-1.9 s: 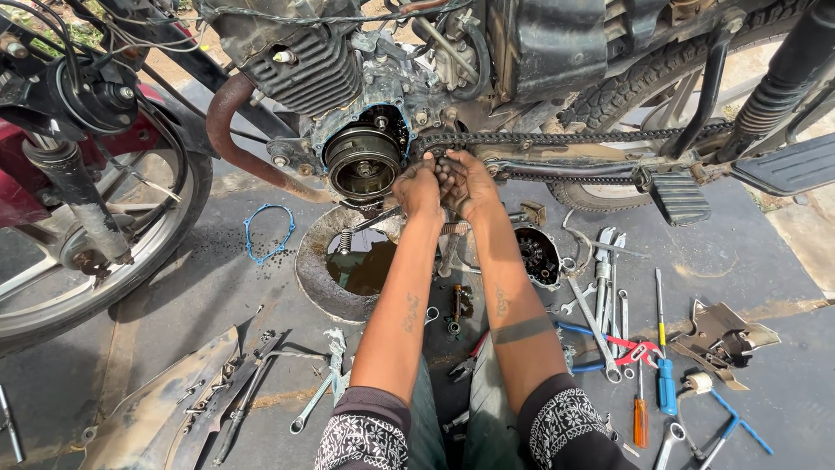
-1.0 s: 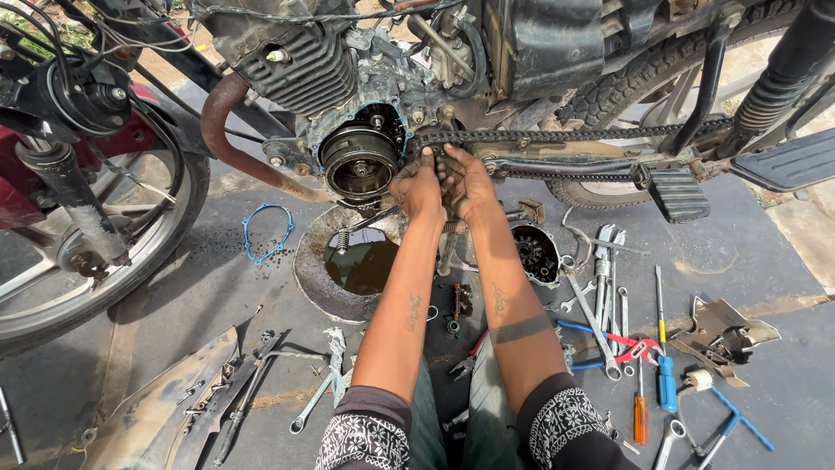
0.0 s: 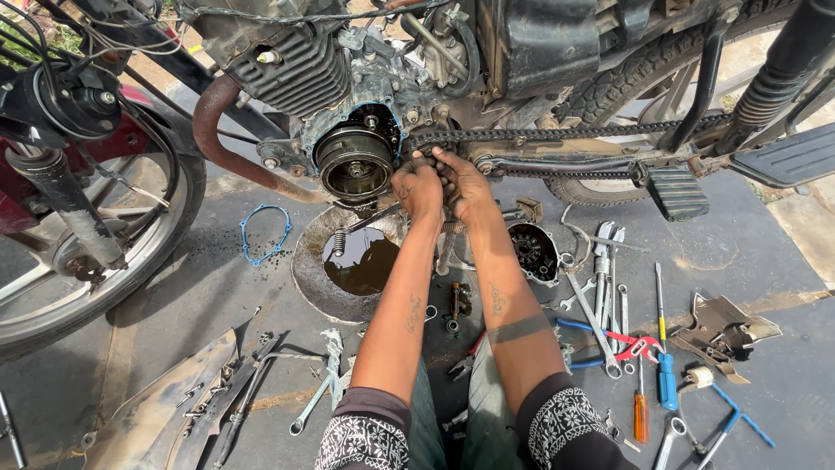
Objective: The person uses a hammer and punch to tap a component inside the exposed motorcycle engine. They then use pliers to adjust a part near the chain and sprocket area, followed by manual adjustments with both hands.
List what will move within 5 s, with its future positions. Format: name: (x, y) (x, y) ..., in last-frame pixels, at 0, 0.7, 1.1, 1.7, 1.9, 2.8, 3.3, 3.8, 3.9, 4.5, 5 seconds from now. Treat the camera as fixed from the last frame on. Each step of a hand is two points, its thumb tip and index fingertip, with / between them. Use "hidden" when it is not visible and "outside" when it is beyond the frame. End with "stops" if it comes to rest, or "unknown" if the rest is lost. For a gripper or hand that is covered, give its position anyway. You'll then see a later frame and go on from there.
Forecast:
left hand: (419, 151)/(436, 166) (417, 150)/(425, 163) (408, 146)/(410, 135) (408, 148)/(408, 141) (408, 149)/(409, 142) (407, 142)/(408, 139) (407, 144)/(407, 137) (407, 147)/(407, 135) (408, 146)/(406, 135) (419, 146)/(408, 131) (419, 145)/(410, 124)
right hand: (440, 149)/(443, 157) (439, 145)/(438, 156) (440, 150)/(444, 157) (435, 165)/(440, 153) (438, 161)/(439, 152) (435, 153)/(438, 148) (447, 146)/(447, 143) (436, 138)/(436, 142) (435, 137)/(436, 141) (451, 145)/(446, 148) (439, 148)/(439, 143)

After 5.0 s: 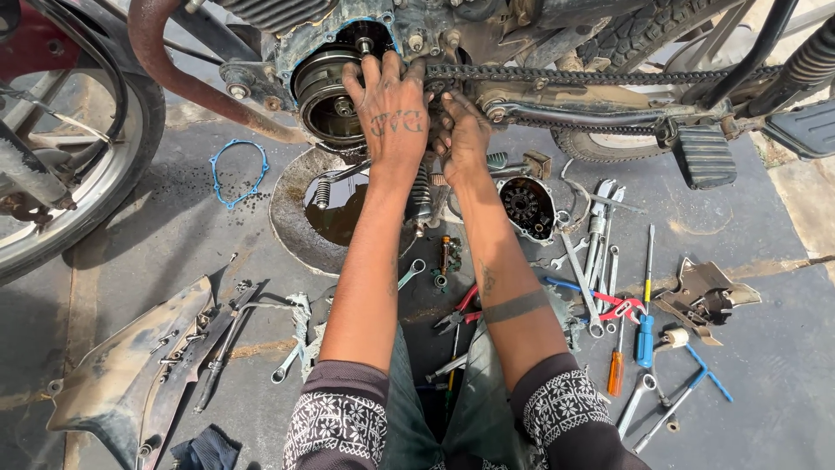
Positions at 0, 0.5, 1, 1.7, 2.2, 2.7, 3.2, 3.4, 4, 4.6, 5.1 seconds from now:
left hand: (424, 90)/(415, 64) (407, 88)/(414, 63) (418, 82)/(415, 61) (424, 90)/(411, 65) (424, 92)/(411, 67) (414, 90)/(416, 70) (422, 103)/(420, 79) (427, 100)/(423, 81) (429, 105)/(420, 82) (431, 101)/(419, 83) (427, 98)/(406, 62)

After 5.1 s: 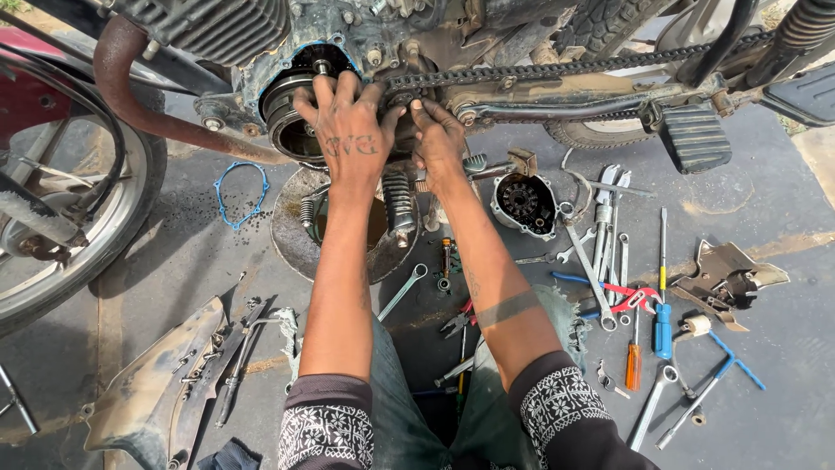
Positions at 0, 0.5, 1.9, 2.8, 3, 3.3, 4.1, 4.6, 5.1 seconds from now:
left hand: (402, 111)/(377, 79) (394, 95)/(387, 77) (391, 98)/(389, 83) (392, 94)/(388, 84) (392, 95)/(390, 85) (393, 93)/(388, 86) (394, 92)/(390, 86) (400, 97)/(394, 89) (408, 118)/(402, 93)
right hand: (415, 100)/(409, 102) (418, 101)/(409, 104) (425, 104)/(426, 94) stops

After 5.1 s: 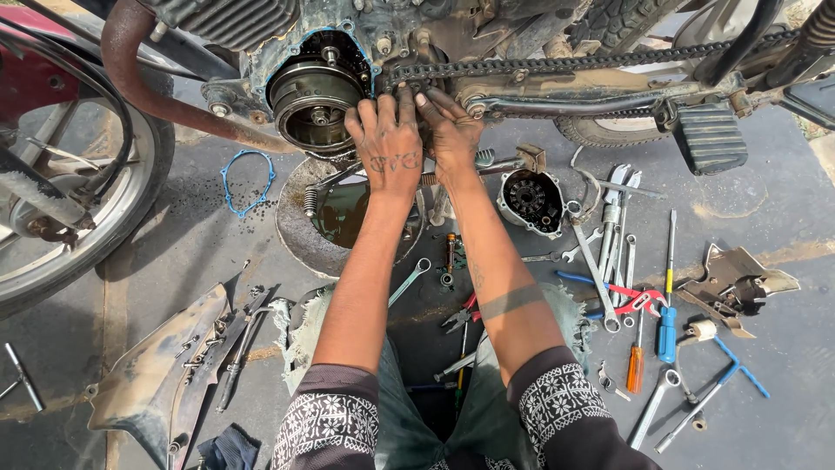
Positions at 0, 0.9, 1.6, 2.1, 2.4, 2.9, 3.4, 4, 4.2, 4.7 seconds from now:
black motorcycle drive chain: (547, 65) (533, 65) (535, 65) (530, 66) (528, 67) (527, 67) (534, 69) stops
left hand: (407, 113)/(400, 87) (414, 102)/(389, 89) (410, 99)/(387, 90) (407, 100)/(384, 91) (402, 99)/(382, 92) (406, 100)/(382, 92) (412, 141)/(395, 113) (425, 135)/(395, 101) (426, 130)/(397, 101) (427, 128)/(399, 101)
right hand: (419, 99)/(426, 90) (438, 122)/(432, 128) (431, 126)/(427, 133) (435, 123)/(431, 132) (435, 129)/(432, 137) (436, 120)/(435, 114) (420, 108)/(417, 89) (421, 102)/(420, 89) stops

